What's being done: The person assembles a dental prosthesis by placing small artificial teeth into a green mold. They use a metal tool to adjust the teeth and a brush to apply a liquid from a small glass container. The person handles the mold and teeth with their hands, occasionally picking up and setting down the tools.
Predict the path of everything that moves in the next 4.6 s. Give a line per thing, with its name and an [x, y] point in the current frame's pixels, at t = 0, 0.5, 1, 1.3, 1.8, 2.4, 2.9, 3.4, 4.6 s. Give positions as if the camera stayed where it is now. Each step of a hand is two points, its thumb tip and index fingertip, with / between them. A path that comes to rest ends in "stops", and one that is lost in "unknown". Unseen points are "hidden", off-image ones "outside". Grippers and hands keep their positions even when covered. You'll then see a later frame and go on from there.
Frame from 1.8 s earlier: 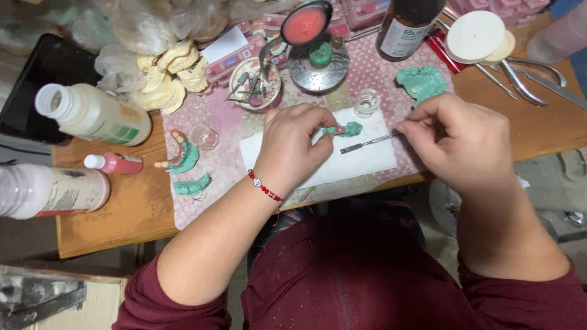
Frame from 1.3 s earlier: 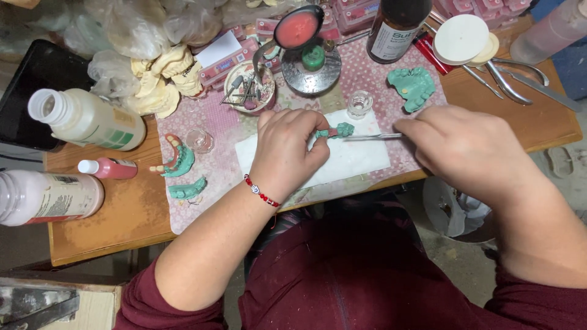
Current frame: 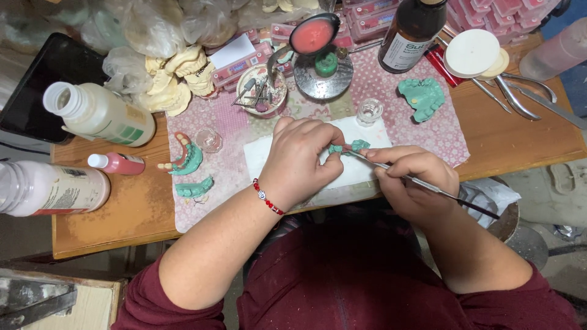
double-ended metal spatula: [420, 182] [408, 198] [425, 196] [431, 188] [434, 185] [423, 183] [438, 160] [390, 156] [444, 140]
left hand: [336, 153]/[340, 143] [335, 153]/[338, 144] [333, 152]/[338, 141] [330, 150]/[337, 138] [335, 150]/[337, 137] [336, 151]/[338, 140] [330, 150]/[335, 137] [283, 149]/[287, 145] [362, 156]/[368, 157]
right hand: [373, 167]/[388, 178] [367, 176]/[376, 182] [385, 177]/[398, 184] [390, 168]/[404, 178] [391, 167]/[407, 176] [377, 167]/[389, 175] [410, 155]/[446, 148] [401, 152]/[397, 152] [361, 161]/[358, 155]

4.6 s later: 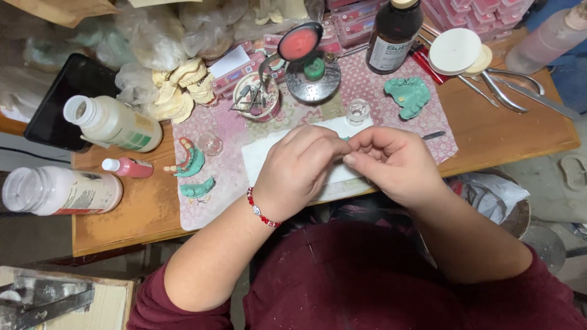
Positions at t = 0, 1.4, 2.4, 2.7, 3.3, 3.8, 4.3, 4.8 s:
small green dental mold with pink patch: [346, 140] [337, 146] [341, 144] [342, 144] [341, 144] [340, 145] stops
left hand: [342, 150]/[349, 151] [329, 160]/[334, 137] [329, 157]/[331, 146] [328, 157]/[331, 145] [328, 156]/[331, 144] [329, 156]/[333, 143] [332, 157]/[334, 143] [333, 161]/[329, 144]
right hand: [348, 157]/[345, 152] [346, 149]/[351, 151] [346, 149]/[352, 142] [351, 143]/[345, 128] [346, 143]/[345, 128] stops

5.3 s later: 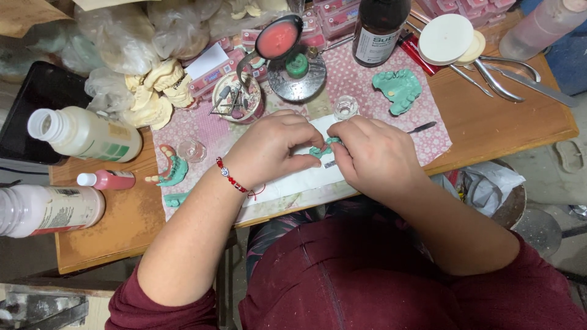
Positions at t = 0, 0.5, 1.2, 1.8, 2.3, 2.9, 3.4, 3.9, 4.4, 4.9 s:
left hand: [325, 164]/[319, 148] [322, 162]/[320, 147] [320, 161]/[317, 147] [320, 165]/[320, 139] [323, 159]/[319, 146] [326, 155]/[321, 149] [321, 166]/[310, 130] [314, 164]/[301, 130] [313, 158]/[302, 135] [315, 162]/[309, 146]
right hand: [335, 141]/[334, 135] [336, 141]/[335, 135] [335, 145]/[333, 135] [335, 145]/[335, 137] [336, 146]/[336, 139] [336, 145]/[335, 140] [361, 117]/[353, 108] [363, 110]/[354, 107] [349, 102]/[344, 101] [332, 154]/[325, 136]

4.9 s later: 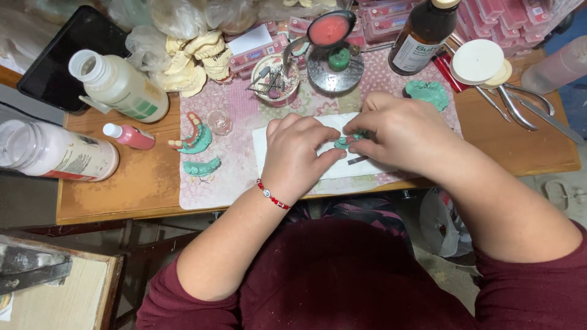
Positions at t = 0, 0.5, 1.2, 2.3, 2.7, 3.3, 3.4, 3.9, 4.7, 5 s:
double-ended metal spatula: [358, 159] [358, 159] [358, 159] [358, 159] [358, 159] [372, 163] [373, 165] [368, 146] [320, 174] [314, 189]
small glass cup with pink residue: [219, 122] [219, 122] [219, 122] [219, 122] [219, 122] [220, 123] [220, 128] [287, 140] [288, 141] [284, 144]
left hand: [341, 152]/[338, 136] [339, 151]/[337, 141] [342, 148]/[339, 140] [346, 145]/[340, 140] [288, 195]/[294, 199] [226, 140]/[209, 118] [214, 137]/[209, 119] [281, 147]/[283, 124] [285, 142]/[289, 122] [290, 147]/[286, 125]
right hand: [358, 147]/[354, 130] [353, 144]/[357, 139] [357, 143]/[354, 136] [373, 138]/[358, 120] [404, 130]/[411, 131] [416, 165]/[403, 148] [418, 150]/[401, 139] [406, 159]/[400, 133] [331, 166]/[323, 157] [320, 175]/[310, 169]

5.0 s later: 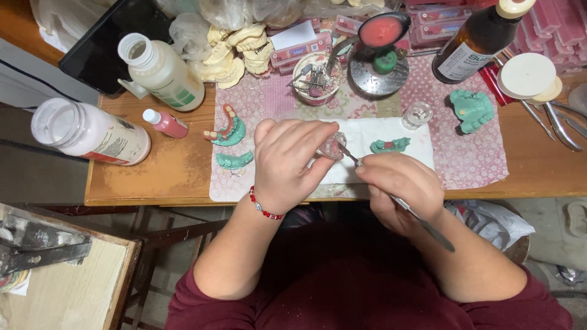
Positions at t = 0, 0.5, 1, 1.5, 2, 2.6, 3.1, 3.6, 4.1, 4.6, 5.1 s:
double-ended metal spatula: [397, 199] [427, 168] [548, 158] [489, 164] [499, 187] [531, 174] [461, 166] [583, 185] stops
small glass cup with pink residue: [332, 146] [332, 147] [319, 140] [286, 124] stops
small blob of pink acrylic putty: hidden [331, 148] [473, 102] [383, 122] hidden hidden hidden [365, 129] [397, 138] hidden hidden
left hand: [337, 149]/[338, 127] [342, 158]/[335, 125] [323, 147]/[319, 127] [295, 138]/[276, 110] [390, 165]/[386, 158] [336, 127]/[313, 150] [345, 124]/[351, 124] [381, 143]/[386, 120] [397, 160]/[406, 144] [359, 136]/[364, 149] [388, 182]/[373, 170]
right hand: [369, 181]/[357, 174] [404, 165]/[385, 161] [558, 175]/[561, 159] [474, 146]/[446, 136] [454, 170]/[427, 164] [482, 176]/[485, 135] [463, 159]/[453, 160] [394, 151]/[402, 127] [391, 153]/[387, 154] [523, 215]/[523, 212] [425, 197]/[414, 181]

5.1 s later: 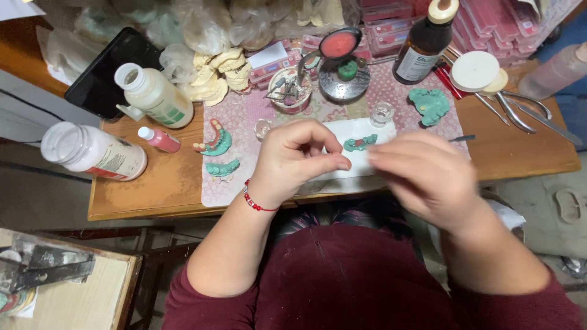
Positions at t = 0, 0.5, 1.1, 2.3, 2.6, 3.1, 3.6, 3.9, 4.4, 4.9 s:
small ivory artificial tooth: hidden hidden hidden [364, 179] [364, 178] [364, 176] [362, 173] [356, 167] [315, 147] [336, 146]
small blob of pink acrylic putty: hidden hidden [377, 129] [368, 151] [366, 157] hidden hidden hidden hidden hidden
left hand: [350, 164]/[337, 154] [297, 132]/[316, 118] [310, 140]/[308, 139] [368, 185]/[365, 166] [364, 171]/[367, 156] [370, 181]/[368, 165] [363, 174]/[363, 163] [358, 170]/[359, 158] [317, 149]/[315, 138] [340, 150]/[337, 136]
right hand: [382, 173]/[371, 160] [396, 115]/[396, 116] [375, 135]/[380, 127] [361, 183]/[363, 160] [362, 173]/[370, 149] [367, 183]/[377, 154] [365, 175]/[384, 152] [361, 174]/[376, 150] [486, 100]/[461, 112] [397, 119]/[391, 105]

